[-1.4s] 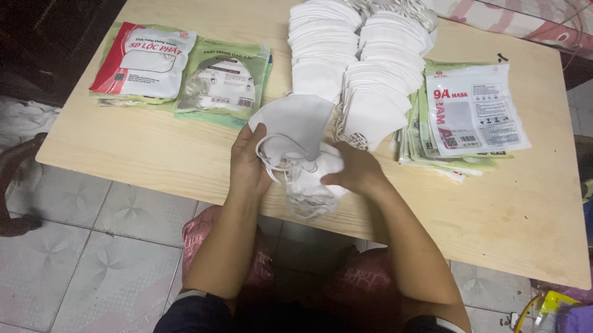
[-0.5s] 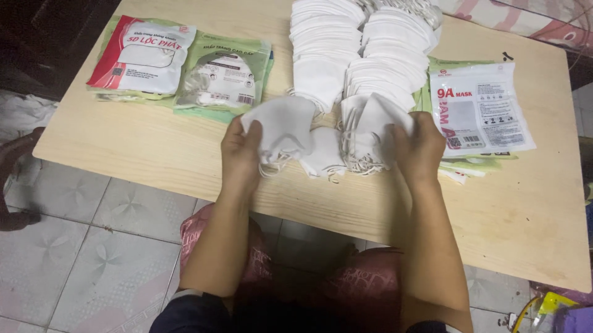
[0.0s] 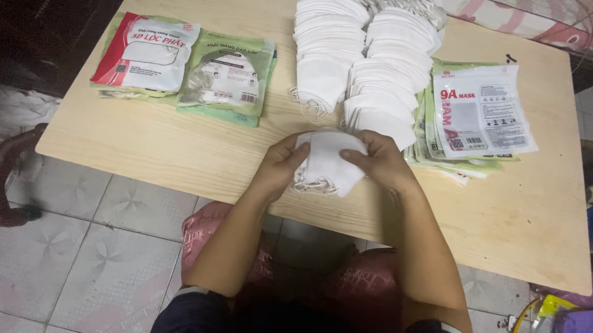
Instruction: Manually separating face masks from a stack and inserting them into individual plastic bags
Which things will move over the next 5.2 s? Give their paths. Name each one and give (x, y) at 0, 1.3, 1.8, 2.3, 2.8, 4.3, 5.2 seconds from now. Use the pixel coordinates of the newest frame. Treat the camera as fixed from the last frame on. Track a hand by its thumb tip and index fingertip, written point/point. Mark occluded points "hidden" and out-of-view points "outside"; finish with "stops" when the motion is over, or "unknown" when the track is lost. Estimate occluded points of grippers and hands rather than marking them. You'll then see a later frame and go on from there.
bunch of white face masks: (328, 163) (260, 112) (276, 121) (317, 157) (324, 168) (322, 155) (319, 168)
small bunch of white face masks: hidden (313, 159) (372, 148) hidden hidden hidden hidden
white face mask: hidden hidden hidden (387, 144) (335, 172) hidden hidden
white face mask: hidden hidden hidden hidden hidden (370, 138) (321, 168)
left hand: (308, 143)/(316, 134) (241, 120)/(232, 106) (256, 122)/(251, 108) (305, 146)/(308, 133) (309, 147)/(319, 140) (301, 148)/(313, 140) (314, 148)/(318, 152)
right hand: (338, 151)/(343, 146) (321, 150)/(318, 145) (385, 141)/(389, 129) (412, 132)/(414, 126) (335, 158)/(335, 153) (374, 145)/(390, 126) (323, 161)/(329, 146)

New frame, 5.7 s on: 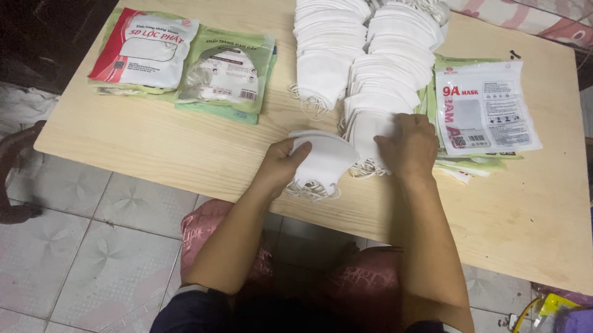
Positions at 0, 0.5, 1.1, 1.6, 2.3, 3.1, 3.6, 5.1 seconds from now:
bunch of white face masks: (322, 161) (321, 159) (324, 163) (325, 165) (324, 160) (321, 154) (323, 162) (304, 142)
white face mask: (372, 135) (379, 134) (329, 165) hidden hidden hidden hidden hidden
white face mask: hidden hidden hidden hidden (372, 135) (383, 123) (329, 162) hidden
left hand: (310, 142)/(314, 146) (306, 138)/(313, 141) (302, 132)/(317, 142) (316, 141)/(321, 148) (310, 140)/(317, 134) (298, 134)/(309, 130) (299, 133)/(314, 134) (275, 122)/(283, 120)
right hand: (380, 139)/(397, 120) (409, 118)/(405, 115) (344, 147)/(342, 142) (338, 149)/(338, 144) (380, 138)/(398, 120) (421, 115)/(425, 112) (342, 144)/(343, 137) (389, 139)/(403, 116)

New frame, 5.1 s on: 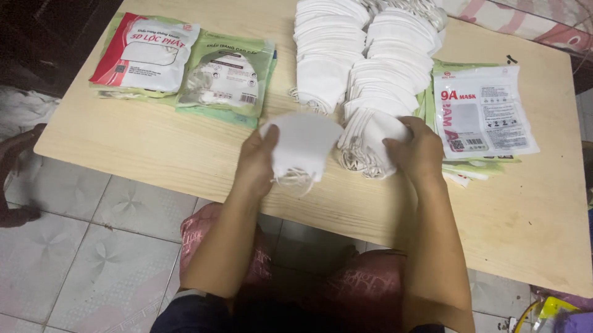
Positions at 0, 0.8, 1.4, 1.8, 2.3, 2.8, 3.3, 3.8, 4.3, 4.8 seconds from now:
bunch of white face masks: (302, 146) (315, 160) (313, 160) (303, 150) (318, 170) (317, 170) (320, 172) (316, 159) (313, 158) (309, 155)
white face mask: hidden (377, 138) (380, 138) (375, 150) (328, 171) hidden hidden hidden hidden hidden
left hand: (274, 126)/(282, 124) (295, 138)/(303, 133) (293, 139)/(302, 134) (286, 133)/(294, 126) (298, 142)/(311, 139) (300, 144)/(312, 140) (300, 141)/(311, 138) (295, 142)/(302, 134) (290, 138)/(296, 130) (290, 138)/(296, 128)
right hand: (386, 143)/(400, 121) (394, 126)/(394, 121) (404, 126)/(405, 123) (397, 138)/(409, 132) (338, 155)/(344, 144) (334, 148)/(338, 142) (333, 151)/(336, 145) (369, 138)/(368, 133) (380, 145)/(393, 130) (392, 137)/(400, 133)

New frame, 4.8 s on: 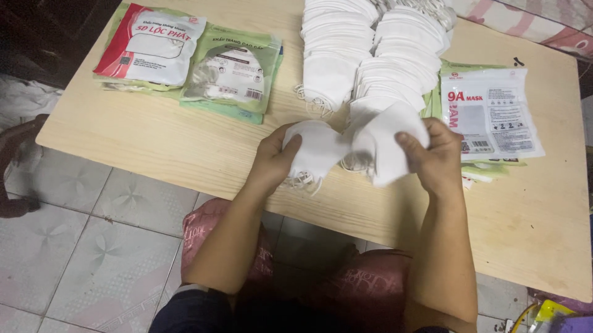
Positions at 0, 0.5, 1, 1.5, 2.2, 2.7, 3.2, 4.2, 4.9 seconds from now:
bunch of white face masks: (315, 152) (327, 170) (327, 165) (317, 159) (325, 172) (323, 162) (316, 159) (323, 163) (315, 159)
white face mask: (389, 142) (333, 174) hidden hidden hidden hidden hidden hidden hidden
white face mask: hidden hidden (378, 137) (378, 139) (331, 176) hidden hidden hidden hidden
left hand: (297, 134)/(303, 124) (314, 146)/(324, 139) (313, 144)/(320, 138) (302, 138)/(309, 129) (319, 151)/(323, 143) (308, 141)/(312, 134) (302, 137)/(306, 129) stops
right hand: (399, 136)/(407, 132) (329, 159)/(335, 156) (384, 138)/(400, 120) (405, 122)/(408, 121) (334, 153)/(335, 145) (377, 145)/(395, 125) (410, 120)/(414, 121) (378, 136)/(395, 123) (400, 129)/(404, 125)

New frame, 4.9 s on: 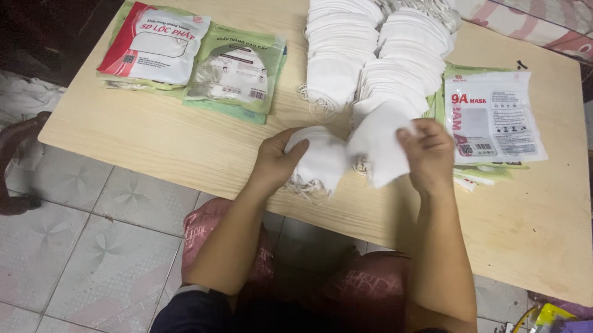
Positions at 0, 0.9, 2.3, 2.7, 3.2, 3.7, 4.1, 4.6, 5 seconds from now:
bunch of white face masks: (318, 160) (328, 166) (321, 162) (323, 178) (323, 173) (328, 170) (330, 172) (330, 161) (337, 178)
left hand: (306, 138)/(309, 130) (314, 148)/(317, 136) (304, 141)/(300, 123) (307, 151)/(307, 131) (289, 127)/(316, 137) (296, 132)/(320, 140) (283, 126)/(293, 130) (318, 150)/(313, 138) (333, 170)/(330, 144)
right hand: (403, 131)/(407, 127) (391, 145)/(409, 124) (365, 162)/(362, 136) (340, 186)/(340, 160) (327, 186)/(339, 163) (325, 178)/(330, 166) (336, 174)/(344, 160) (361, 172)/(367, 131) (343, 180)/(347, 161)

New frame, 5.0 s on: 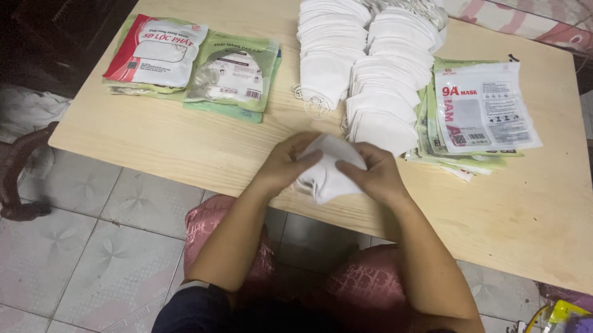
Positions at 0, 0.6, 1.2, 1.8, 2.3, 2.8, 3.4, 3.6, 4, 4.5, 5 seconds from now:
bunch of white face masks: (330, 166) (315, 174) (314, 184) stops
left hand: (325, 158)/(322, 134) (290, 128)/(305, 139) (306, 129)/(324, 150) (302, 139)/(322, 153) (303, 135)/(328, 152) (303, 135)/(323, 150) (302, 135)/(315, 148) stops
right hand: (337, 169)/(340, 150) (306, 191)/(316, 160) (332, 185)/(330, 165) (328, 187)/(325, 173) (330, 178)/(323, 165) (325, 191)/(324, 168) (324, 185)/(323, 168) (330, 176)/(328, 149) (317, 191)/(321, 166) (331, 176)/(323, 159) (325, 182)/(324, 162)

